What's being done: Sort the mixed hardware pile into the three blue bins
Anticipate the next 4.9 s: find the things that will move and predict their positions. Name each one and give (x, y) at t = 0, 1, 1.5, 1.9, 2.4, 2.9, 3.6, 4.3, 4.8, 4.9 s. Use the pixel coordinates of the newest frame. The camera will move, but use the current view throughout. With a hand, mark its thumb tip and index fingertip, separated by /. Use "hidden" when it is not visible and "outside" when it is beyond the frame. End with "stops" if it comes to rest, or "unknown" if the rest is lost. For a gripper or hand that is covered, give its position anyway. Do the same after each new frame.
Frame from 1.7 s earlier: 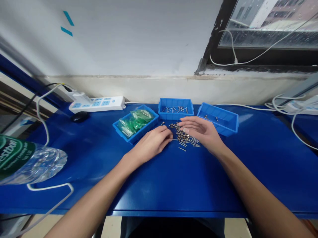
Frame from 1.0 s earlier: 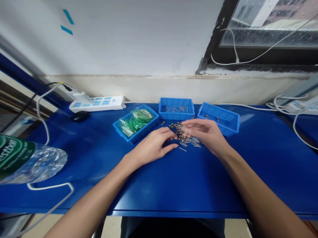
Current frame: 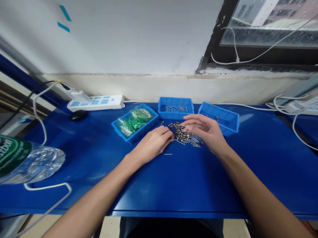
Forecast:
pile of mixed screws and pins: (185, 135) (185, 135) (185, 135) (185, 135) (185, 135) (185, 135) (185, 135) (185, 135) (185, 135) (188, 129)
thin silver pin: (168, 155) (175, 155) (172, 144) (177, 148) (177, 136) hidden hidden hidden hidden hidden
thin silver pin: (180, 142) (180, 142) (180, 142) (180, 142) (180, 142) (180, 142) (177, 135) hidden hidden hidden
left hand: (174, 140)/(174, 141) (176, 158)/(172, 155) (171, 143)/(172, 145) (177, 153)/(176, 149) (173, 137)/(175, 139) (178, 143)/(181, 140) (174, 136)/(175, 136) (174, 140)/(177, 130) (176, 138)/(178, 126) (176, 137)/(177, 124)
right hand: (187, 128)/(184, 119) (188, 125)/(188, 107) (189, 124)/(187, 114) (189, 124)/(186, 115) (181, 135)/(178, 131) (185, 131)/(183, 123) (182, 132)/(179, 126) (190, 126)/(188, 110) (202, 142)/(195, 133) (198, 140)/(193, 133)

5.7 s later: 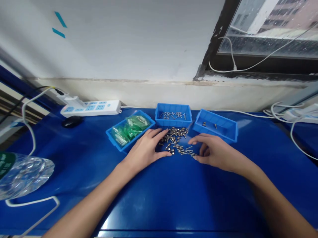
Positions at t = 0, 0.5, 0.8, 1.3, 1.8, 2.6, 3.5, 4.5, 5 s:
short metal screw: hidden hidden hidden hidden (165, 149) (175, 146) hidden hidden hidden
left hand: (172, 155)/(169, 130) (170, 147)/(169, 135) (175, 161)/(176, 145) (165, 153)/(165, 153) (166, 154)/(166, 151) (174, 149)/(169, 142) (178, 155)/(179, 156) (175, 148)/(170, 141) (169, 151)/(171, 149)
right hand: (195, 156)/(188, 146) (183, 146)/(179, 144) (184, 144)/(179, 138) (187, 121)/(187, 108) (184, 136)/(181, 131) (178, 147)/(176, 141) (193, 131)/(189, 126) (179, 150)/(175, 146) (181, 144)/(177, 137)

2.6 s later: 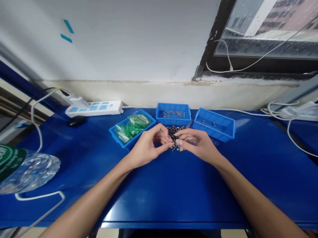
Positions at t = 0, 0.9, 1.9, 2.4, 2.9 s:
left hand: (174, 144)/(168, 138) (178, 150)/(179, 152) (174, 144)/(170, 138) (169, 148)/(171, 146) (165, 144)/(166, 144)
right hand: (178, 142)/(175, 138) (191, 127)/(188, 123) (178, 145)/(175, 142) (180, 140)/(177, 134) (175, 143)/(171, 143)

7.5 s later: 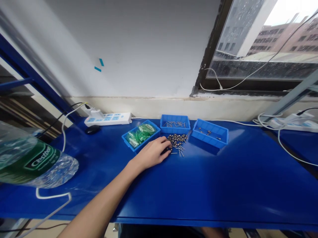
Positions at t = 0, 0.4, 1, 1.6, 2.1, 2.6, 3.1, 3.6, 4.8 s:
left hand: (170, 151)/(172, 149) (170, 151)/(172, 149) (171, 153)/(173, 152) (171, 153)/(171, 152) (170, 152)/(170, 152) (171, 151)/(171, 152) (172, 148)/(172, 146) (174, 143)/(171, 138) (163, 150)/(169, 148)

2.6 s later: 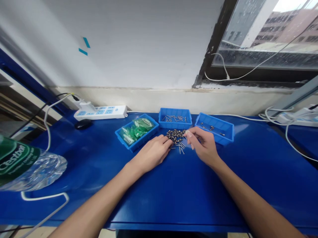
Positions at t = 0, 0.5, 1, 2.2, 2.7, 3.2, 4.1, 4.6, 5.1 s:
thin silver pin: (172, 149) (172, 149) hidden (172, 149) (180, 126) hidden hidden hidden hidden
short metal screw: hidden hidden hidden hidden hidden hidden hidden (165, 140) (173, 143)
left hand: (170, 148)/(171, 149) (171, 146)/(171, 144) (174, 140)/(170, 134) (162, 148)/(167, 145) (169, 147)/(173, 145) (173, 145)/(176, 143) (167, 146)/(166, 143) (159, 151)/(162, 150) (172, 144)/(169, 137)
right hand: (188, 133)/(185, 138) (186, 134)/(183, 137) (175, 145)/(174, 141) (175, 149)/(170, 146) (181, 126)/(183, 125) (186, 131)/(185, 127) (197, 125)/(194, 119) (199, 123)/(197, 118) (176, 144)/(173, 139)

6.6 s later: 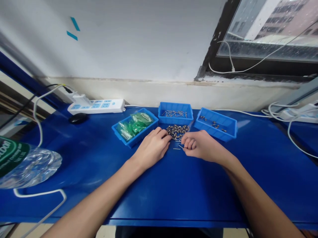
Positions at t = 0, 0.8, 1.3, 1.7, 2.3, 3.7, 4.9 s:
thin silver pin: (181, 147) (186, 123) hidden hidden hidden hidden hidden
thin silver pin: (177, 149) (177, 149) (188, 150) (188, 141) hidden hidden hidden
left hand: (170, 142)/(172, 140) (171, 143)/(174, 139) (173, 144)/(174, 144) (171, 145)/(173, 142) (171, 143)/(171, 144) (169, 146)/(174, 147) (180, 162)/(179, 139)
right hand: (188, 149)/(183, 147) (190, 123)/(190, 121) (191, 150)/(188, 146) (189, 143)/(185, 142) (189, 126)/(185, 123) (186, 121)/(185, 116) (183, 134)/(180, 123)

